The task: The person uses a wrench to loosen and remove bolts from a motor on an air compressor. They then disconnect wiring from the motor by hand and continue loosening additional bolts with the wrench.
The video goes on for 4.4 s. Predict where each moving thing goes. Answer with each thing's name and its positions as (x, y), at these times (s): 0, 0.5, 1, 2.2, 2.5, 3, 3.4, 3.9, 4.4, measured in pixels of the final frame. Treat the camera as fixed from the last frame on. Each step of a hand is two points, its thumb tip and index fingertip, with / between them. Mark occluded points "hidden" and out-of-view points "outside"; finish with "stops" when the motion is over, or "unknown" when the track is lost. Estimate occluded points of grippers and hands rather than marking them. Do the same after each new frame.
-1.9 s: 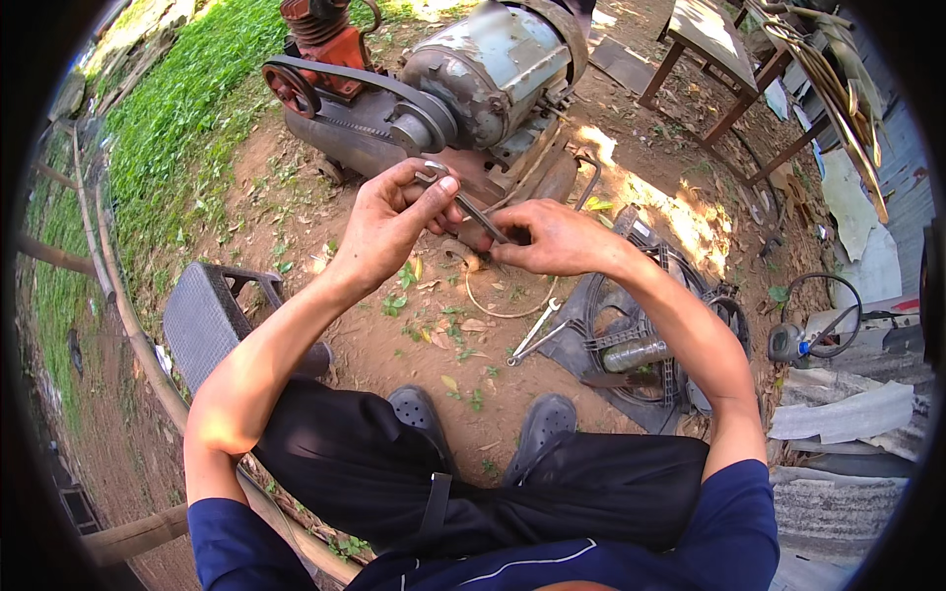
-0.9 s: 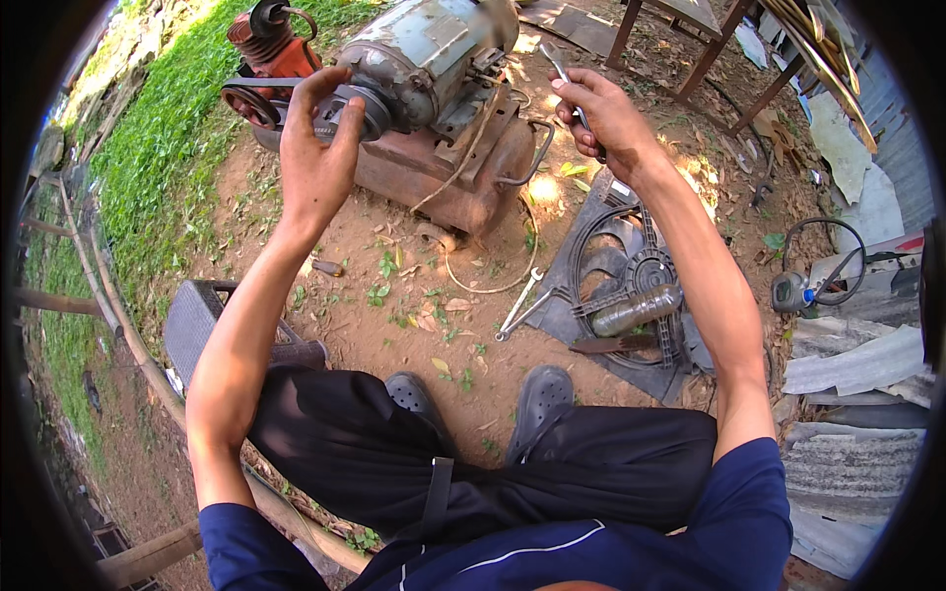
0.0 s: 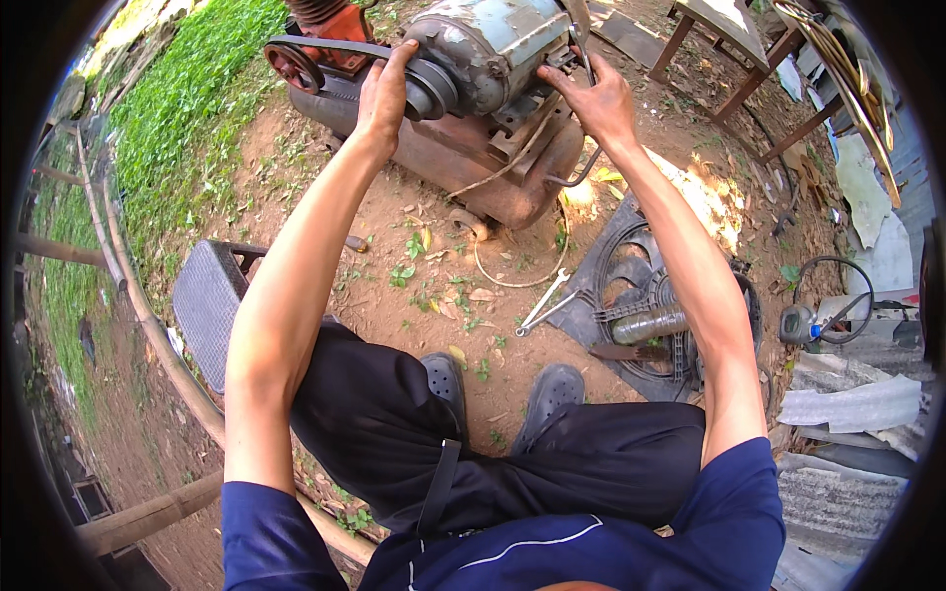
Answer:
silver wrench: (585, 62) (587, 64) (588, 68) (594, 73) (600, 74) (597, 68) (590, 60) (582, 61) (597, 62)
left hand: (406, 45)/(414, 62) (402, 53)/(418, 63) (399, 48)/(409, 61) (532, 81)/(543, 15) (547, 78)/(551, 17) (549, 72)/(553, 23) (546, 70)/(547, 23) (543, 75)/(548, 41) (547, 74)/(548, 42)
right hand: (538, 74)/(574, 56) (542, 81)/(574, 53) (542, 85)/(573, 56) (566, 57)/(559, 60) (580, 57)/(572, 64) (561, 56)/(555, 54) (558, 58)/(557, 57) (556, 59)/(552, 62) (564, 64)/(559, 67)

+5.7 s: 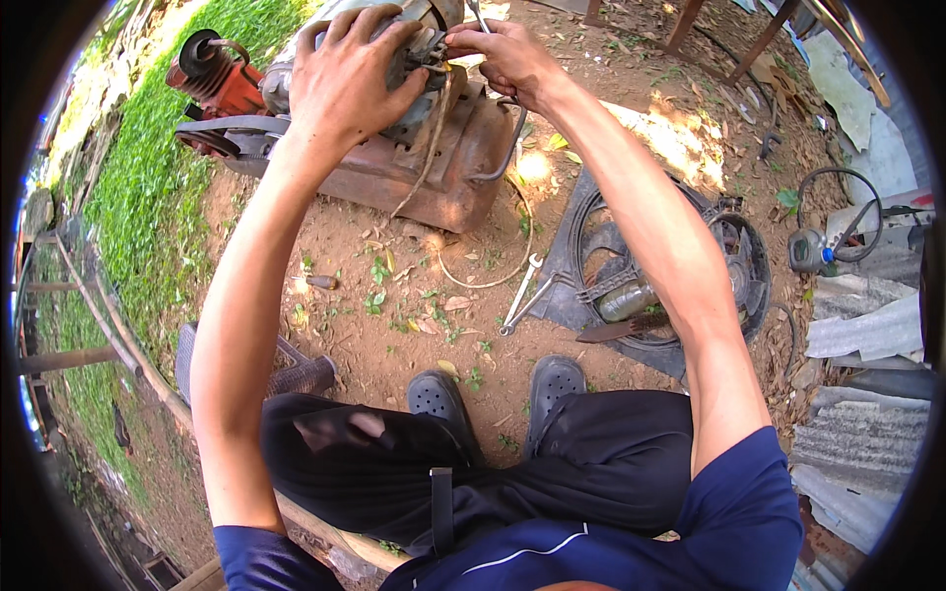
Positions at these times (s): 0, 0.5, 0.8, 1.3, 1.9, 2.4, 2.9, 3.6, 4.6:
silver wrench: (483, 27) (490, 22) (491, 21) (475, 23) (498, 54) (463, 76) (466, 78) (478, 130) hidden
left hand: (421, 66)/(421, 18) (396, 58)/(425, 10) (406, 29)/(420, 5) (407, 22)/outside (416, 28)/(419, 7) (437, 169)/(445, 149) (452, 163)/(446, 133) (442, 173)/(442, 146) (454, 164)/(444, 131)
right hand: (450, 37)/(450, 37) (451, 35)/(452, 37) (451, 40)/(452, 41) (448, 40)/(456, 55) (489, 67)/(502, 84) (467, 87)/(467, 76) (476, 95)/(476, 85) (452, 100)/(447, 101) (467, 125)/(478, 109)

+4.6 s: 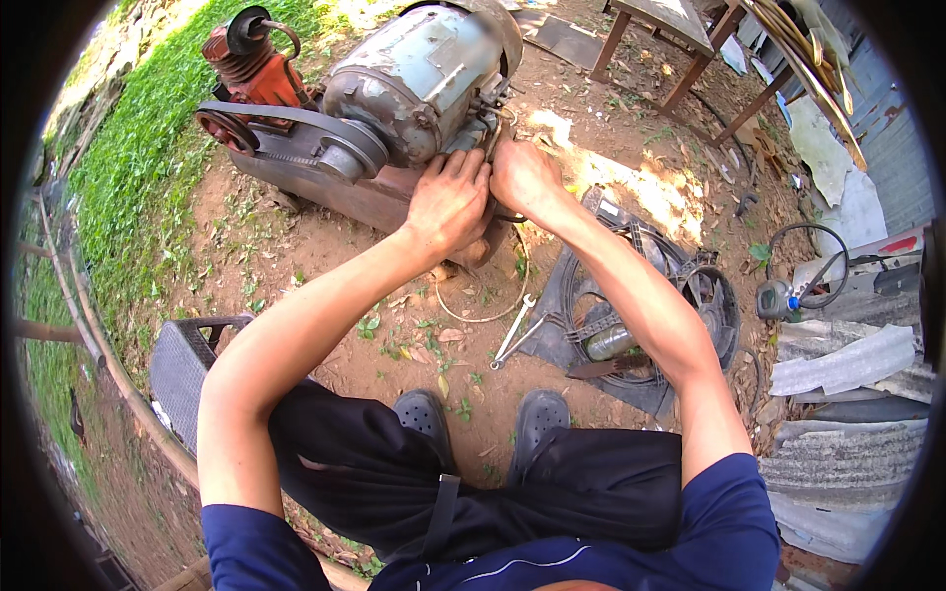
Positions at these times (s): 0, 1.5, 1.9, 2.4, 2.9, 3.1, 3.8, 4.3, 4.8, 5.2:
silver wrench: hidden hidden hidden hidden hidden (519, 137) (517, 140) (521, 114) (521, 101) (525, 100)
left hand: (482, 202)/(478, 169) (485, 191)/(491, 176) (483, 184)/(485, 166) (479, 189)/(481, 173) (478, 188)/(481, 173) (483, 182)/(489, 165) (476, 184)/(484, 161) stops
right hand: (498, 167)/(507, 154) (516, 166)/(528, 157) (512, 159)/(525, 151) (513, 160)/(522, 155) (511, 159)/(521, 156) (504, 142)/(514, 157) (510, 144)/(521, 161) (524, 117)/(537, 115) (520, 103)/(539, 111) (517, 113)/(529, 102)

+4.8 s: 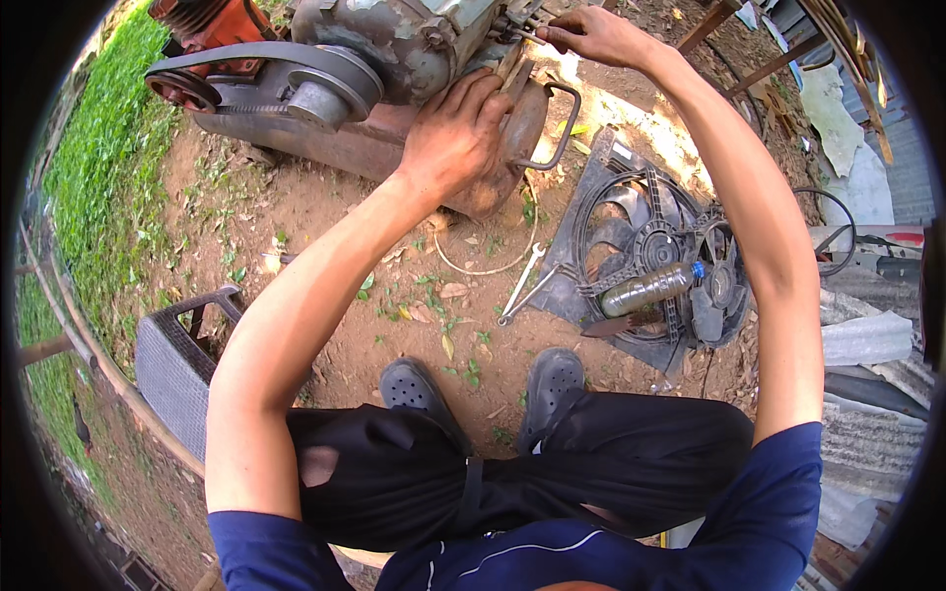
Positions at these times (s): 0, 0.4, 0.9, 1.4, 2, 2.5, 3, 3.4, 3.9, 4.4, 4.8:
silver wrench: (541, 30) (545, 28) (537, 49) (542, 53) (548, 42) (553, 51) (557, 60) (552, 61) (545, 65) stops
left hand: (488, 124)/(504, 101) (489, 124)/(505, 101) (489, 127)/(504, 105) (492, 123)/(505, 103) (513, 123)/(514, 99) (504, 117)/(509, 104) (503, 128)/(513, 114) (501, 127)/(512, 114) (494, 114)/(512, 98) stops
right hand: (541, 30)/(560, 42) (536, 42)/(548, 31) (539, 53)/(556, 55) (529, 53)/(539, 56) (543, 49)/(554, 55) (545, 55)/(569, 71) (552, 66)/(576, 89) (549, 75)/(565, 95) (536, 69)/(559, 85) (537, 81)/(551, 87) (528, 63)/(542, 76)

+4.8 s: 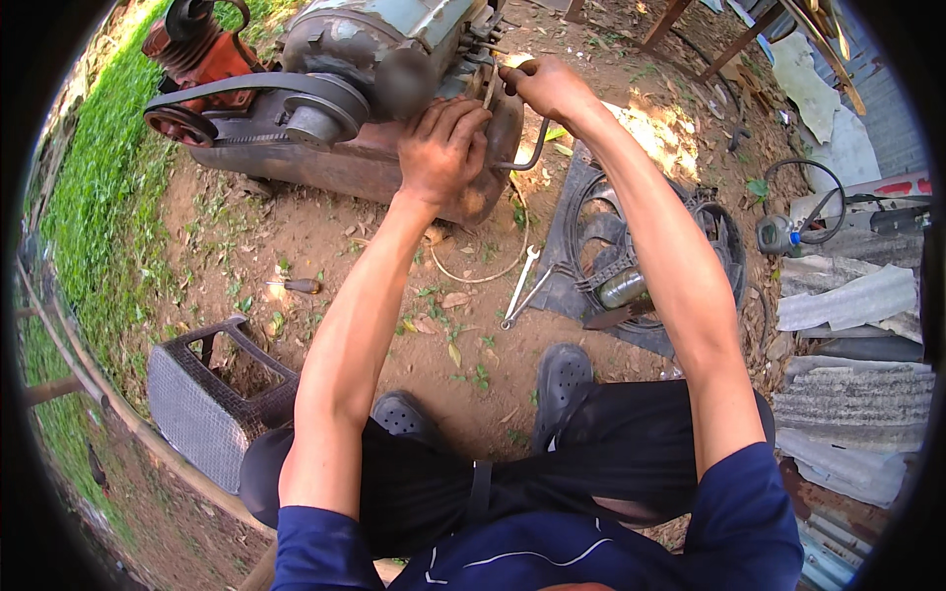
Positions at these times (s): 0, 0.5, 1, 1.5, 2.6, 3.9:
left hand: (470, 127)/(485, 110) (473, 131)/(486, 114) (523, 128)/(533, 108) (512, 105)/(514, 75) (518, 67)/(526, 77) (537, 156)/(522, 135)
right hand: (498, 73)/(513, 83) (501, 78)/(522, 81) (497, 85)/(523, 95) (523, 85)/(517, 72) (599, 57)/(551, 60) (530, 29)/(551, 53)

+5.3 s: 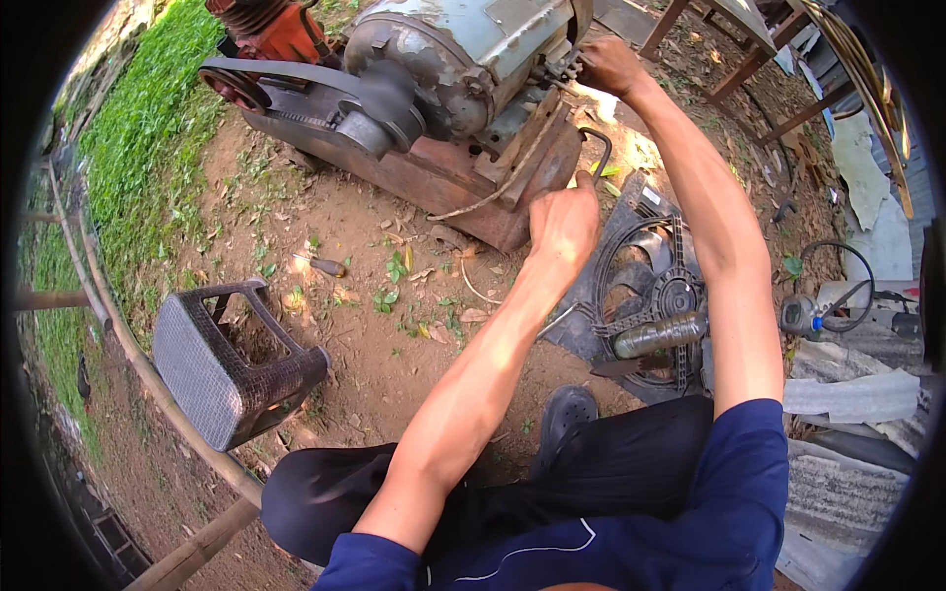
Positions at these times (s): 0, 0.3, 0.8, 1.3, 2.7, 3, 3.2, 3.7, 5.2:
silver wrench: (581, 56) hidden hidden hidden (565, 101) (560, 97) (578, 91) (573, 63) (599, 85)
left hand: (577, 210)/(573, 180) (577, 200)/(567, 179) (587, 218)/(570, 192) (570, 225)/(558, 203) (537, 186)/(524, 173) (516, 184)/(520, 166) (523, 183)/(527, 167) (521, 181)/(527, 166) (527, 182)/(536, 162)
right hand: (568, 60)/(568, 56) (553, 49)/(548, 43) (564, 50)/(555, 39) (572, 50)/(566, 44) (552, 121)/(558, 130) (553, 129)/(555, 132) (608, 104)/(608, 101) (599, 63)/(587, 53) (607, 101)/(601, 73)

